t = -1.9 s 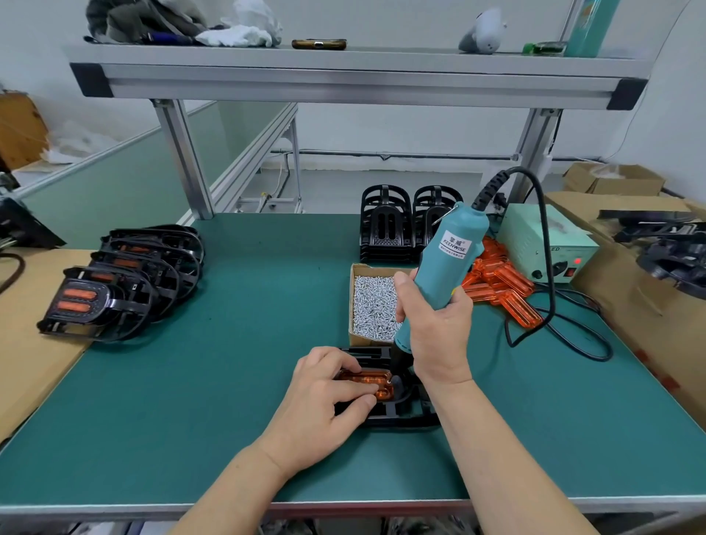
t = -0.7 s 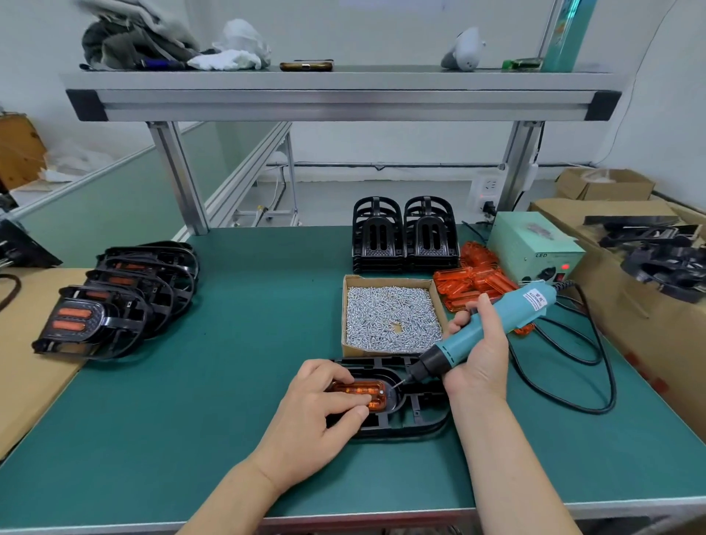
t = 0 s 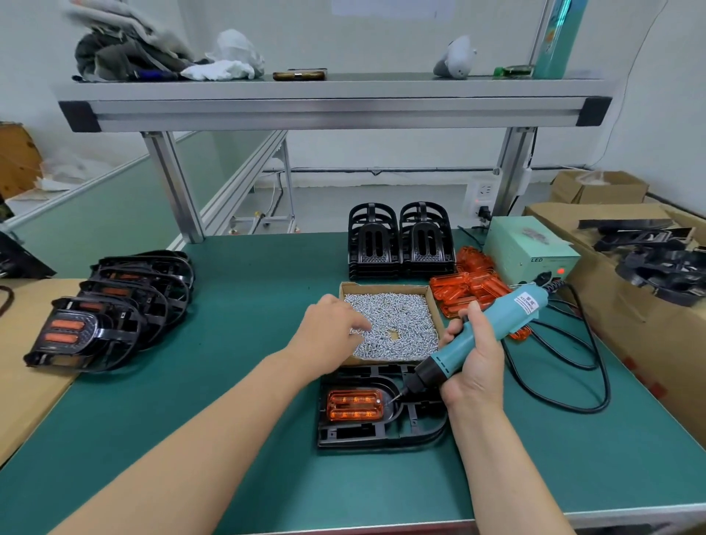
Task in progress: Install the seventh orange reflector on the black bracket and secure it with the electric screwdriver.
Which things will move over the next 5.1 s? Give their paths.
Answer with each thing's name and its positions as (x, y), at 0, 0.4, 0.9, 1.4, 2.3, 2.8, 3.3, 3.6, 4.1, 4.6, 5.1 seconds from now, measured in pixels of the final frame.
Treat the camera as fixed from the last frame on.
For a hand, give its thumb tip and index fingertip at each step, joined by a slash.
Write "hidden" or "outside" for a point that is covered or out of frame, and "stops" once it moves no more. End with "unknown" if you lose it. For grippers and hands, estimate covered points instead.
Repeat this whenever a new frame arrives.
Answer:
teal electric screwdriver: (480, 335) (479, 335) (477, 334) (477, 332) (438, 316) (430, 311) (420, 310) (419, 311) (420, 318) (422, 318) (424, 323)
small silver screw: hidden hidden hidden hidden (352, 386) (342, 376) (330, 369) (330, 370) (330, 371) (335, 369) (338, 371)
left hand: (361, 328)/(372, 322) (379, 349)/(392, 342) (382, 342)/(384, 346) (377, 346)/(376, 355) (355, 376)/(351, 372) (340, 381)/(335, 374) (328, 379)/(323, 374) (328, 379)/(322, 374) (331, 378)/(326, 373) (333, 379)/(331, 380) (335, 380)/(339, 373)
right hand: (465, 300)/(463, 311) (464, 300)/(462, 310) (463, 299)/(463, 310) (462, 299)/(462, 307) (421, 280)/(424, 288) (415, 271)/(420, 281) (405, 276)/(410, 286) (406, 277)/(410, 288) (408, 281)/(412, 291) (412, 284)/(413, 294) (412, 291)/(415, 298)

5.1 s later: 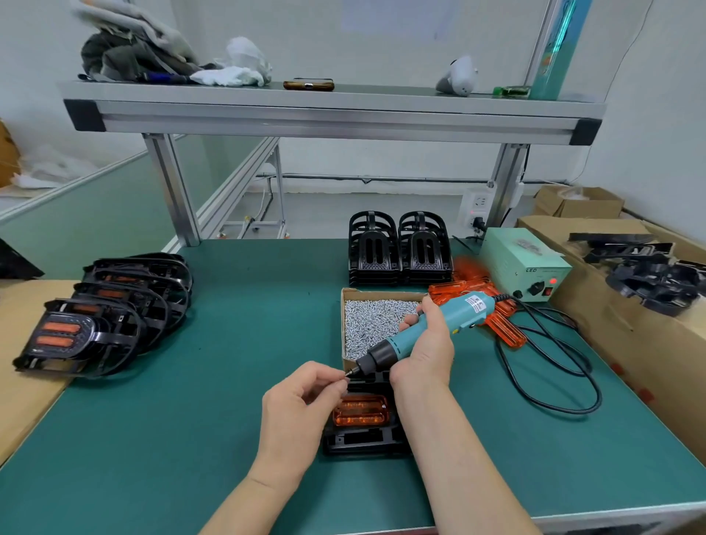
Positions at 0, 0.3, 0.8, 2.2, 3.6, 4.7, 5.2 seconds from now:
teal electric screwdriver: (427, 330) (428, 329) (426, 328) (420, 327) (391, 300) (371, 297) (369, 297)
left hand: (342, 385)/(347, 378) (338, 379)/(346, 372) (337, 377)/(349, 369) (333, 388)/(341, 377) (363, 454)/(324, 346) stops
right hand: (417, 298)/(418, 305) (417, 296)/(419, 305) (416, 295)/(417, 305) (405, 296)/(410, 303) (359, 286)/(366, 297) (337, 291)/(347, 302) (334, 295)/(345, 308)

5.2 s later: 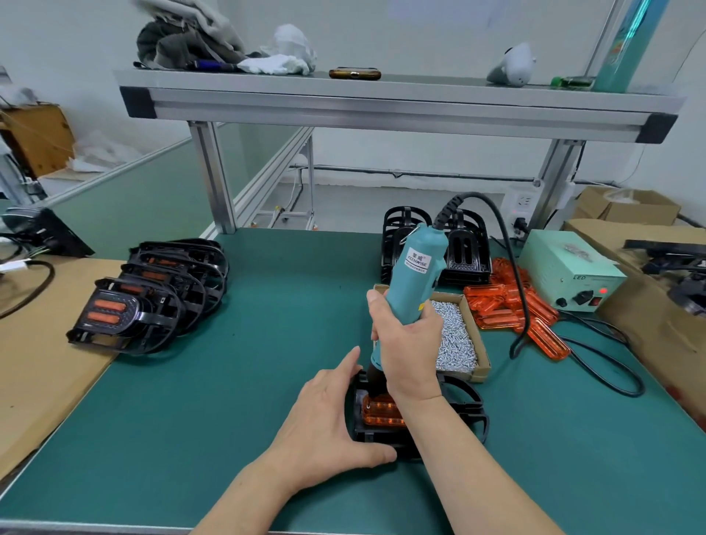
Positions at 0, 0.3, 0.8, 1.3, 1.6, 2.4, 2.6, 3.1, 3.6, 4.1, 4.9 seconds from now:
teal electric screwdriver: (407, 296) (420, 304) (445, 294) (454, 321) (450, 324) stops
black bracket with orange reflector: (399, 416) (402, 417) (407, 417) (409, 415) (409, 414) (409, 415) (409, 415) (402, 408) (406, 399) (400, 392) (392, 355)
left hand: (393, 453)/(361, 342) (393, 454)/(354, 342) (392, 457)/(353, 343) (391, 459)/(358, 344) (391, 459)/(362, 350) (393, 457)/(381, 369) (393, 458)/(381, 369) (384, 442)/(372, 373) (377, 417)/(371, 379) (335, 364)/(352, 383) (350, 352)/(353, 364)
right hand: (371, 292)/(381, 306) (382, 294)/(390, 306) (409, 270)/(417, 284) (456, 295)/(453, 299) (450, 303)/(449, 310) (440, 315)/(444, 316) (447, 320)/(447, 324) (449, 336)/(444, 327) (467, 349)/(460, 339) (460, 370)/(443, 362) (462, 351)/(444, 359)

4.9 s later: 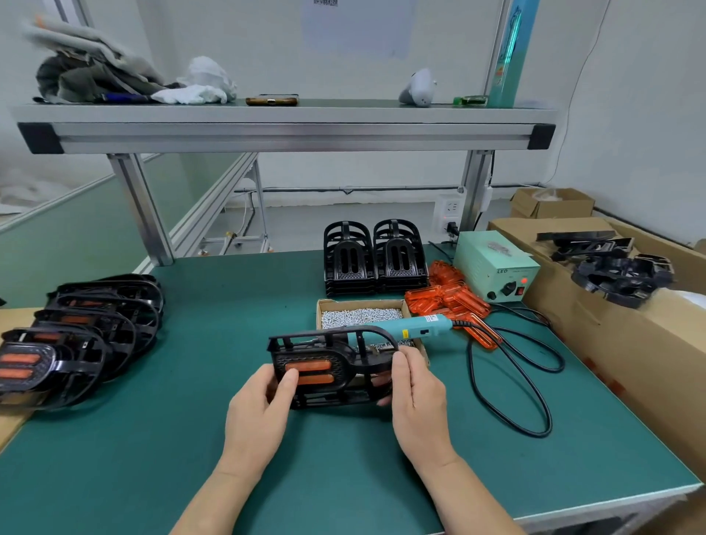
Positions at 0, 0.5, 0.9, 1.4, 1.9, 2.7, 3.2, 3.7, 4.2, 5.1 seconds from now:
black bracket with orange reflector: (333, 367) (334, 369) (327, 366) (328, 349) (299, 343) (280, 345) (260, 349) (229, 352) (178, 352) (28, 383)
left hand: (293, 371)/(298, 382) (290, 372)/(300, 360) (282, 367)/(292, 353) (292, 369)/(290, 388) (275, 363)/(282, 390) (259, 369)/(268, 391) (243, 375)/(255, 399) (210, 383)/(223, 405) (161, 388)/(180, 404) (7, 425)/(30, 432)
right hand: (399, 353)/(383, 363) (370, 363)/(376, 374) (367, 370)/(372, 369) (375, 367)/(372, 366) (348, 364)/(343, 362) (326, 381)/(327, 367) (330, 370)/(326, 366) (309, 390)/(308, 382) (248, 384)/(248, 388) (254, 390)/(248, 394)

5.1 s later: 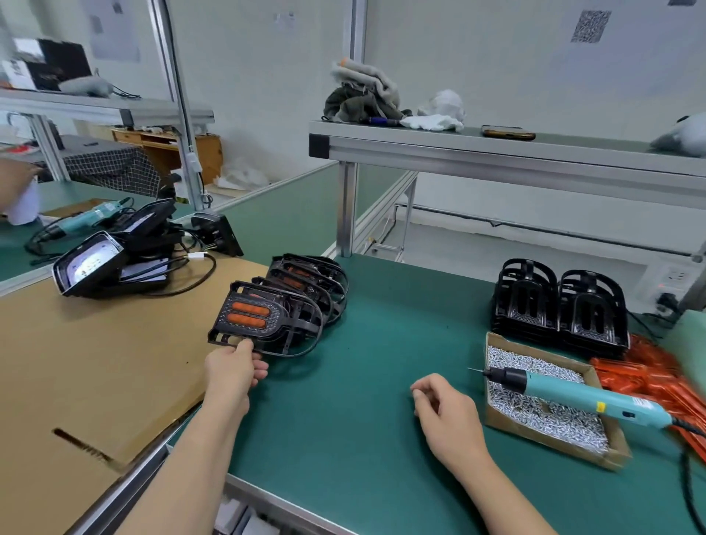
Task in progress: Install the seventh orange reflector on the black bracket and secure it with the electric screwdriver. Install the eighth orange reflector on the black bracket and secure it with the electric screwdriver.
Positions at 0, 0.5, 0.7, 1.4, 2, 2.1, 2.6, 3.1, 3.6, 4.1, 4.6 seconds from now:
black bracket with orange reflector: (266, 320) (255, 327) (253, 328) (251, 323) (252, 325) stops
left hand: (246, 344)/(258, 356) (260, 347)/(249, 363) (256, 341)/(238, 361) (290, 351)/(257, 359) (294, 363)/(248, 355) (293, 365)/(247, 356) (370, 348)/(339, 325) (458, 389)/(438, 368) (442, 387)/(433, 371) (441, 384)/(438, 377) (444, 384)/(442, 381)
right hand: (416, 395)/(413, 397) (417, 393)/(413, 398) (415, 394)/(412, 398) (417, 391)/(412, 395) (420, 392)/(413, 393) (420, 391)/(413, 392) (422, 390)/(415, 392) (469, 370)/(458, 367) (517, 335)/(512, 328) (547, 327)/(546, 315) (558, 334)/(553, 319)

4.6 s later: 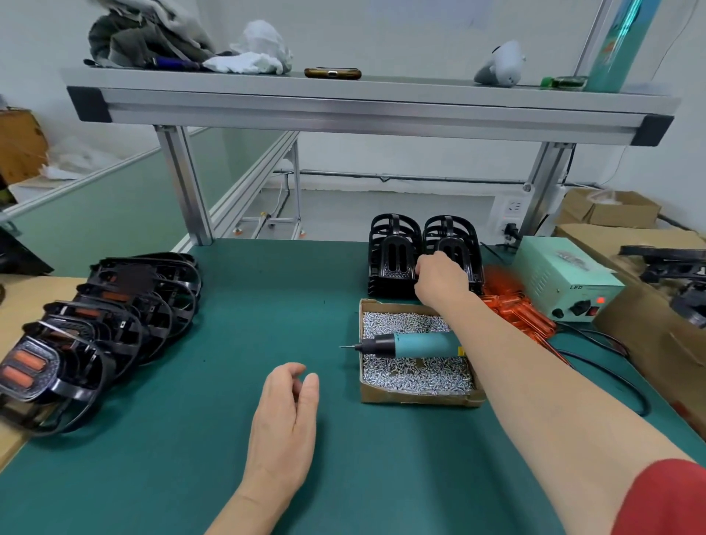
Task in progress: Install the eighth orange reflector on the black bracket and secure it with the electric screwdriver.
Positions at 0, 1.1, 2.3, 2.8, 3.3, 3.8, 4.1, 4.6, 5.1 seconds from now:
empty black bracket: (394, 245) (402, 232) (338, 337) (352, 389) (318, 364) (354, 394) (355, 424) (366, 443) (379, 448)
left hand: (310, 377)/(310, 372) (312, 377)/(312, 375) (276, 374)/(258, 348) (312, 380)/(313, 394) (289, 381)/(290, 404) (286, 373)/(289, 375) (309, 377)/(311, 376) (320, 393)/(321, 396) (341, 409)/(341, 405)
right hand: (427, 283)/(422, 269) (430, 262)/(432, 259) (396, 309)/(395, 327) (381, 309)/(398, 337) (377, 359)/(378, 358) (407, 362)/(390, 356) (403, 371)/(388, 375) (403, 379)/(405, 395) (434, 360)/(441, 390)

